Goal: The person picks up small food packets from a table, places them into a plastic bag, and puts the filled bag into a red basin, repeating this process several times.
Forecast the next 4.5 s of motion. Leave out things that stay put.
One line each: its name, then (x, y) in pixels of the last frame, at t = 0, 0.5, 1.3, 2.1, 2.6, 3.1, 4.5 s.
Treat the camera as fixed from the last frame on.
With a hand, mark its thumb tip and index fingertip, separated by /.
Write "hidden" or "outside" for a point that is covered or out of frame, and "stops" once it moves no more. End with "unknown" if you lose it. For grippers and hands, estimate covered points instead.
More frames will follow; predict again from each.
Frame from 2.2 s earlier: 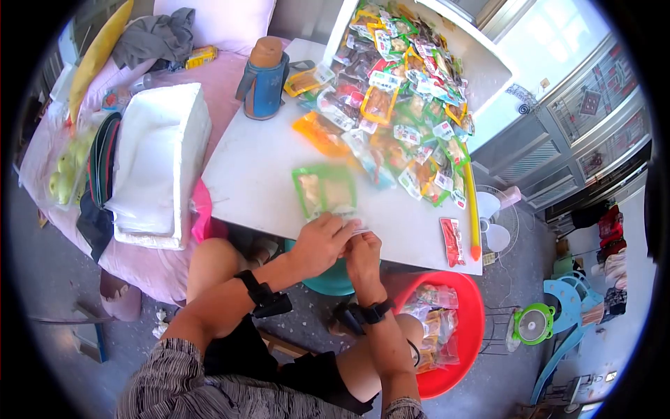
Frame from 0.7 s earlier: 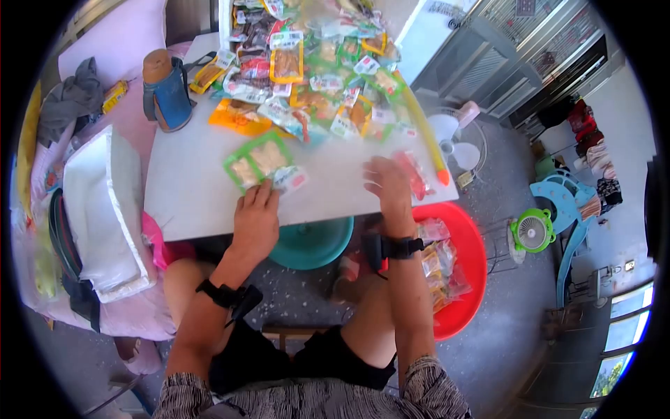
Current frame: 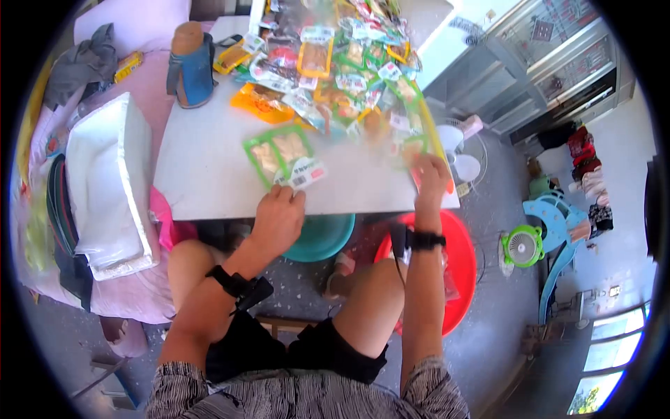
clear plastic bag with green food packets: (283, 157) (286, 161) (410, 253) (437, 315) (417, 299) hidden hidden
left hand: (299, 210)/(303, 194) (301, 216)/(304, 198) (337, 262)/(352, 238) (339, 254)/(353, 238) (246, 279)/(246, 259) (106, 245)/(100, 231) (116, 251)/(115, 244)
right hand: (423, 159)/(421, 156) (402, 164)/(405, 167) (432, 245)/(419, 244) (454, 318)/(449, 315) (424, 309)/(418, 309) (406, 313)/(400, 302) (355, 333)/(346, 319)

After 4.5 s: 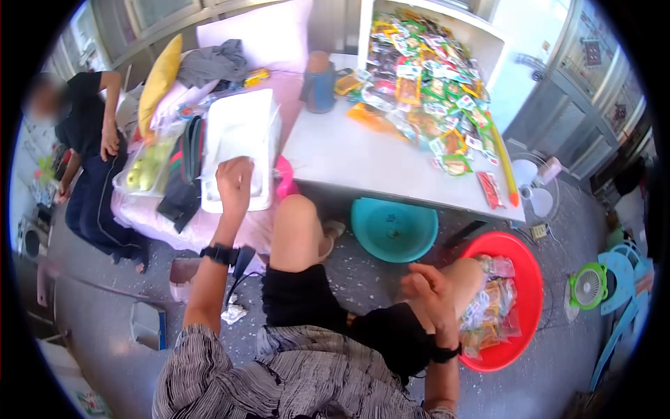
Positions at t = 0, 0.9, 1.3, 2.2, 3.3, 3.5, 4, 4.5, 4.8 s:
clear zip plastic bag: (234, 151) (383, 261) (403, 277) (381, 274) (383, 271) (383, 270) (387, 270) (352, 266) (368, 271)
left hand: (251, 167)/(251, 164) (353, 274)/(359, 247) (362, 270)/(361, 263) (352, 250)/(351, 255) (354, 256)/(354, 260) (354, 256)/(353, 260) (355, 260)/(354, 263) (356, 261)/(354, 262) (366, 284)/(371, 277)
right hand: (414, 276)/(410, 266) (413, 271)/(408, 269) (411, 271)/(405, 267) (420, 261)/(415, 263) (425, 262)/(422, 265) (424, 262)/(421, 266) (422, 264)/(421, 265) (384, 269)/(387, 259) (363, 272)/(360, 269)

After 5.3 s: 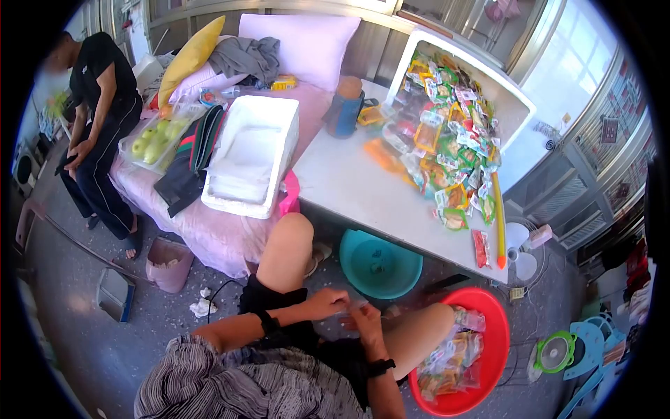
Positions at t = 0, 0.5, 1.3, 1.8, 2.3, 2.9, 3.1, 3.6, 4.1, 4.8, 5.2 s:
clear zip plastic bag: (351, 308) (360, 305) (353, 311) (356, 295) (358, 288) (366, 203) (371, 191) (358, 184) stops
clear packet of dark meat: hidden hidden hidden hidden hidden hidden hidden (395, 135) (392, 133) (385, 138) (382, 147)
left hand: (344, 306)/(346, 303) (345, 314)/(354, 305) (331, 309)/(334, 302) (333, 301)/(334, 293) (334, 293)/(340, 278) (359, 239)/(361, 231) (367, 215)/(371, 210) (374, 218)/(375, 211) (377, 220)/(377, 209) stops
right hand: (351, 306)/(347, 303) (359, 305)/(359, 302) (368, 307)/(375, 311) (373, 312)/(378, 302) (376, 299)/(379, 285) (388, 225)/(388, 208) (388, 217)/(393, 200) (423, 160)/(424, 158) (414, 150)/(416, 154) (399, 152)/(411, 155) (400, 158)/(402, 157)

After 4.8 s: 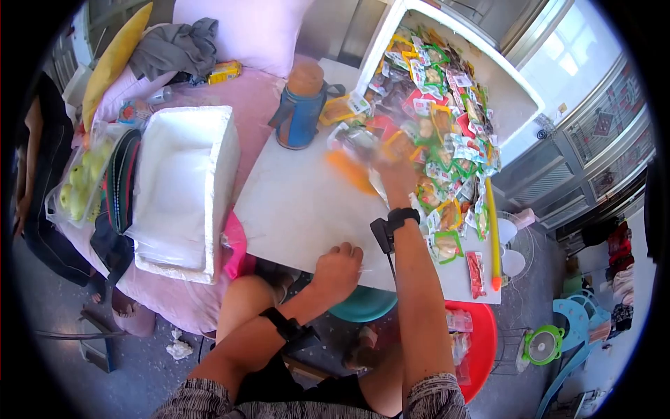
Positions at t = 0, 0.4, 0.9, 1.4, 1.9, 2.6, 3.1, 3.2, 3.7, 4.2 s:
clear zip plastic bag: (333, 226) (331, 225) (338, 236) (357, 242) (355, 244) (343, 239) (344, 236) (349, 233) (331, 228) (328, 220)
clear packet of dark meat: (358, 144) (355, 162) (399, 298) (403, 281) (363, 252) (346, 242) (345, 232) (349, 230) (331, 225) (328, 216)
left hand: (355, 268)/(354, 257) (357, 268)/(354, 258) (351, 267)/(357, 255) (364, 266)/(372, 254) (367, 272)/(374, 257) (360, 266)/(370, 255) (362, 272)/(370, 263) (364, 272)/(372, 262) (351, 267)/(356, 252) (338, 264)/(342, 254)
right hand: (378, 163)/(392, 165) (381, 176)/(383, 174) (437, 301)/(435, 300) (413, 297)/(414, 297) (381, 284)/(375, 280) (355, 287)/(349, 291) (363, 267)/(359, 272) (359, 263)/(355, 268) (385, 273)/(376, 280) (381, 191)/(383, 184)

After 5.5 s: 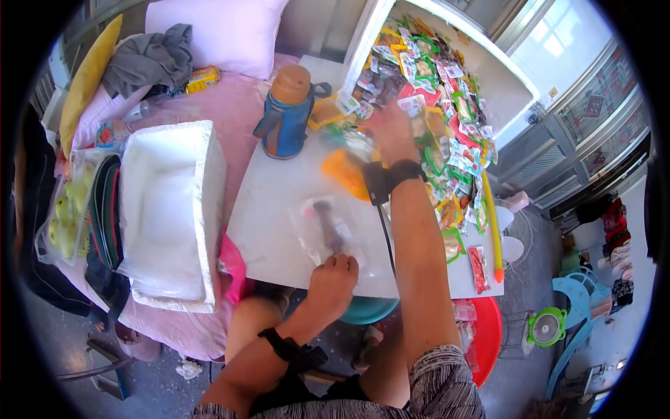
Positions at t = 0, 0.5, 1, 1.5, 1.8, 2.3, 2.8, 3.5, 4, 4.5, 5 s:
clear zip plastic bag: (329, 230) (327, 230) (328, 229) (328, 228) (335, 233) (334, 238) (334, 238) (334, 241) (331, 254) (320, 246) (333, 238)
clear packet of dark meat: hidden (400, 233) (421, 276) (423, 280) (431, 280) (391, 325) (406, 288) (386, 302) (340, 259) (326, 248) (338, 242)
left hand: (343, 279)/(349, 264) (342, 280)/(348, 267) (342, 281)/(346, 259) (345, 278)/(345, 255) (365, 288)/(367, 264) (390, 316)/(386, 314) (383, 305)/(380, 294) (349, 282)/(352, 278) (360, 290)/(365, 282) (352, 286)/(356, 281) (348, 281)/(351, 276)
right hand: (371, 111)/(377, 102) (436, 248)/(442, 236) (447, 285)/(444, 279) (454, 287)/(449, 289) (463, 283)/(460, 284) (429, 296)/(419, 282) (417, 312)/(409, 306) (410, 312)/(403, 314) (361, 288)/(352, 289) (345, 277)/(342, 290) (354, 275)/(346, 285)

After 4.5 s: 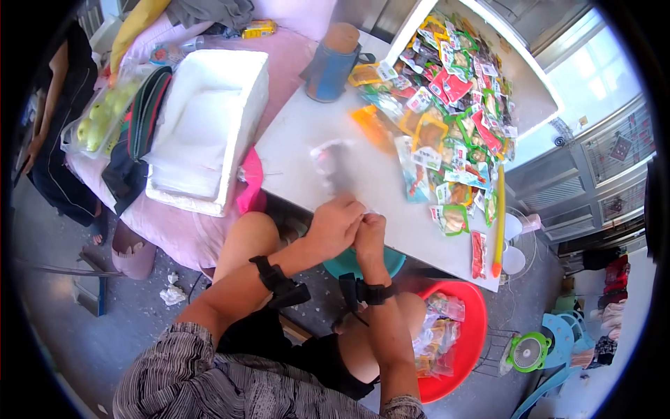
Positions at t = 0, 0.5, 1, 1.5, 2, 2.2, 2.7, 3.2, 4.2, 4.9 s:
clear zip plastic bag: (337, 172) (350, 169) (341, 169) (342, 165) (348, 166) (349, 165) (353, 167) (350, 166) (344, 168) (343, 165)
clear packet of dark meat: (341, 178) (353, 175) (348, 178) (346, 168) (351, 168) (352, 167) (355, 168) (352, 167) (345, 167) (344, 162)
clear packet of dark meat: hidden hidden hidden hidden hidden hidden hidden hidden (438, 248) (382, 247)
left hand: (357, 213)/(363, 208) (355, 210)/(358, 206) (353, 200)/(356, 193) (354, 210)/(353, 198) (358, 215)/(362, 189) (360, 214)/(362, 191) (359, 214)/(361, 188) (359, 212)/(360, 188) (355, 211)/(350, 210) (353, 198)/(355, 197)
right hand: (353, 210)/(346, 222) (361, 210)/(351, 218) (369, 207)/(356, 207) (360, 209)/(354, 221) (370, 212)/(370, 201) (374, 208)/(369, 208) (473, 214)/(472, 210) (485, 204)/(484, 201) (441, 264)/(435, 269) (403, 265)/(397, 264)

